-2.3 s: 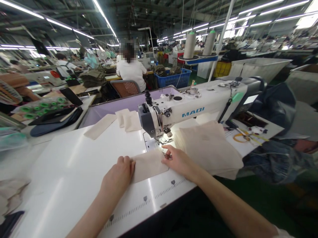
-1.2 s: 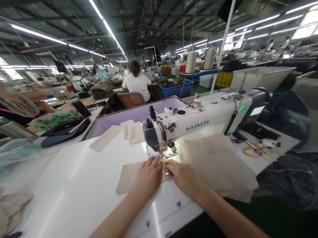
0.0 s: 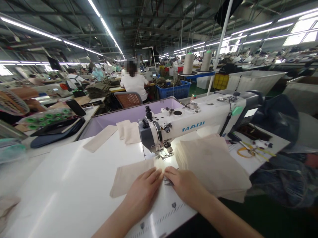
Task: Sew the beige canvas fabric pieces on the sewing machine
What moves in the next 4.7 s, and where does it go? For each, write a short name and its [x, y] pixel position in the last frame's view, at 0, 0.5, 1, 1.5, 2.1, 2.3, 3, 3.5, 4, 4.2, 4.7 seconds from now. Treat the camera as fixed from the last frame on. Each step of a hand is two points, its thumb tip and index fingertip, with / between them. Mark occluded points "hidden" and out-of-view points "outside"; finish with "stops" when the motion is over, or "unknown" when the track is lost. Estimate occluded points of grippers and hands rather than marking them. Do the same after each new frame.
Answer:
beige canvas piece: [139, 177] [136, 164] [134, 160] [134, 159] [161, 195] [161, 194] [159, 185] [157, 179] [135, 146] [135, 149] [135, 149]
beige canvas piece: [211, 163] [211, 163] [211, 163] [211, 163] [211, 163] [211, 163] [211, 163] [211, 163] [211, 164] [213, 162] [171, 189]
small metal thread snips: [168, 182] [164, 171] [164, 170] [163, 169] [168, 180] [167, 181] [164, 170] [191, 170] [206, 181] [217, 173] hidden
left hand: [158, 185]/[166, 175] [156, 169]/[162, 166] [154, 165]/[160, 159] [153, 164]/[158, 158] [157, 181]/[164, 177] [157, 180]/[162, 176] [157, 172]/[159, 171] [171, 210]/[171, 182] [147, 161]/[147, 151] [154, 169]/[154, 173] [150, 212]/[162, 197]
right hand: [170, 178]/[164, 179] [166, 168]/[160, 170] [166, 168]/[160, 170] [166, 168]/[160, 170] [170, 180]/[162, 175] [170, 179]/[163, 177] [166, 168]/[162, 171] [190, 171]/[189, 171] [200, 182]/[205, 186] [207, 171]/[210, 178] outside/[165, 209]

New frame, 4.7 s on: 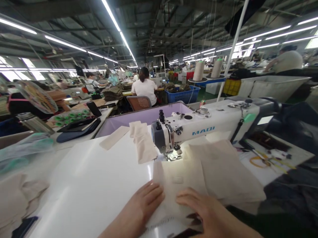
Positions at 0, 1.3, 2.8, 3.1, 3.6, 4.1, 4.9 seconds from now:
beige canvas piece: [180, 190] [160, 187] [159, 190] [160, 189] [160, 171] [160, 161] [159, 160]
small metal thread snips: hidden [182, 186] [184, 185] [183, 186] [179, 186] [173, 188] [173, 186]
left hand: [158, 210]/[171, 197] [139, 187]/[139, 190] [136, 185]/[133, 196] [134, 186]/[134, 187] [156, 170]/[154, 160] [164, 160]/[164, 152] [164, 159]/[164, 151]
right hand: outside/[173, 210] [185, 191]/[178, 186] [184, 184]/[180, 185] [186, 186]/[180, 185] [181, 186]/[178, 183] [177, 187]/[170, 182] [174, 185]/[172, 181]

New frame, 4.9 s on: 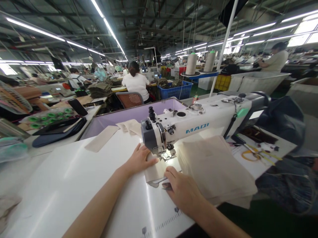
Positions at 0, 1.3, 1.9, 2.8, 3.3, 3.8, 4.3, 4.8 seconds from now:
beige canvas piece: [152, 161] [148, 154] [148, 152] [139, 185] [141, 185] [137, 172] [136, 164] [137, 176]
small metal thread snips: [167, 186] [166, 174] [168, 180] [170, 183] [169, 183] [165, 172] [167, 172] [173, 175]
left hand: [157, 159]/[157, 150] [156, 168]/[163, 164] [156, 168]/[162, 162] [163, 187]/[170, 180] [163, 189]/[172, 179] [161, 174]/[165, 169] [158, 166]/[162, 161] [149, 163]/[152, 163]
right hand: [168, 185]/[166, 182] [167, 174]/[162, 171] [169, 180]/[164, 176] [173, 183]/[167, 180] [172, 182]/[168, 181] [169, 171]/[166, 170] [169, 173]/[167, 172] [172, 177]/[167, 171]

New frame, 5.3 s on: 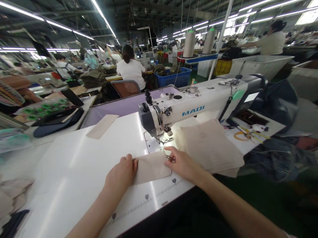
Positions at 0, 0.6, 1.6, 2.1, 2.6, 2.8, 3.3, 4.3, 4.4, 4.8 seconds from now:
beige canvas piece: [152, 167] [141, 171] [140, 162] [140, 158] [137, 150] [135, 145] [135, 145] [162, 175] [162, 175] [159, 164]
small metal thread snips: [169, 157] [168, 165] [164, 155] [168, 164] [164, 154] [163, 151] [165, 155] [167, 164] [167, 164] [164, 156]
left hand: [134, 160]/[130, 165] [159, 162]/[164, 154] [158, 153]/[163, 147] [158, 168]/[168, 157] [156, 155]/[163, 151] [155, 150]/[160, 146] [154, 148]/[157, 143] [160, 167]/[167, 159] [160, 168]/[167, 160] [158, 158]/[161, 155]
right hand: [166, 163]/[164, 149] [168, 164]/[166, 165] [165, 153]/[161, 153] [170, 160]/[164, 161] [167, 152]/[161, 153] [166, 149]/[162, 152] [168, 153]/[164, 155] [170, 161]/[165, 162] [169, 161]/[165, 162] [166, 152]/[163, 155]

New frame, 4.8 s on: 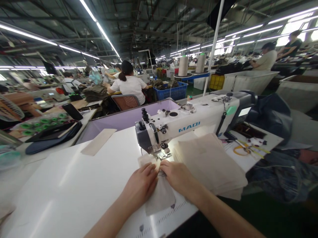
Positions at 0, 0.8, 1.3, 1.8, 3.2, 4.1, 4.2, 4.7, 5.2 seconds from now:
beige canvas piece: [157, 184] [153, 176] [148, 189] [149, 188] [159, 199] [159, 196] [159, 196] [155, 194] [128, 150]
small metal thread snips: [162, 174] [173, 181] [196, 175] [194, 175] [167, 186] [175, 174] [176, 173] [203, 179] [194, 182]
left hand: [156, 177]/[160, 173] [156, 179]/[155, 162] [169, 230]/[172, 198] [149, 182]/[154, 169] [161, 180]/[161, 164] [159, 178]/[161, 164] [159, 178]/[160, 164] [164, 222]/[167, 200] [137, 158]/[138, 159]
right hand: [165, 170]/[162, 173] [175, 180]/[169, 180] [190, 179]/[188, 170] [189, 177]/[189, 173] [167, 186]/[162, 183] [179, 177]/[168, 171] [180, 176]/[170, 170] [198, 181]/[198, 175] [200, 183]/[197, 184]

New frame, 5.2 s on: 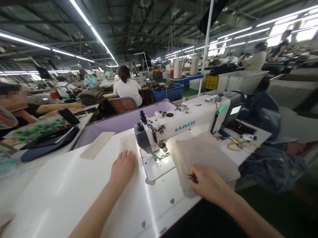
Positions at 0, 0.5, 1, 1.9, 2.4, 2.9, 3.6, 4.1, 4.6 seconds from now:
beige canvas piece: [203, 159] [204, 159] [201, 155] [153, 197] [145, 183] [143, 185] [144, 186] [145, 185] [144, 189]
small metal thread snips: [192, 177] [193, 174] [213, 165] [181, 201] [178, 169] [171, 176] [169, 175] [168, 174] [170, 178]
left hand: [136, 158]/[137, 160] [175, 178]/[185, 160] [191, 173]/[190, 178] [131, 217]/[139, 211] [125, 187]/[125, 198] [125, 191]/[125, 202] [124, 192]/[124, 202] [125, 190]/[124, 201] [121, 191]/[117, 204]
right hand: [197, 178]/[194, 179] [191, 174]/[192, 177] [206, 164]/[203, 165] [181, 206]/[176, 208] [167, 173]/[168, 158] [167, 177]/[163, 178] [164, 174]/[162, 178] [165, 174]/[163, 178] [167, 177]/[164, 179]

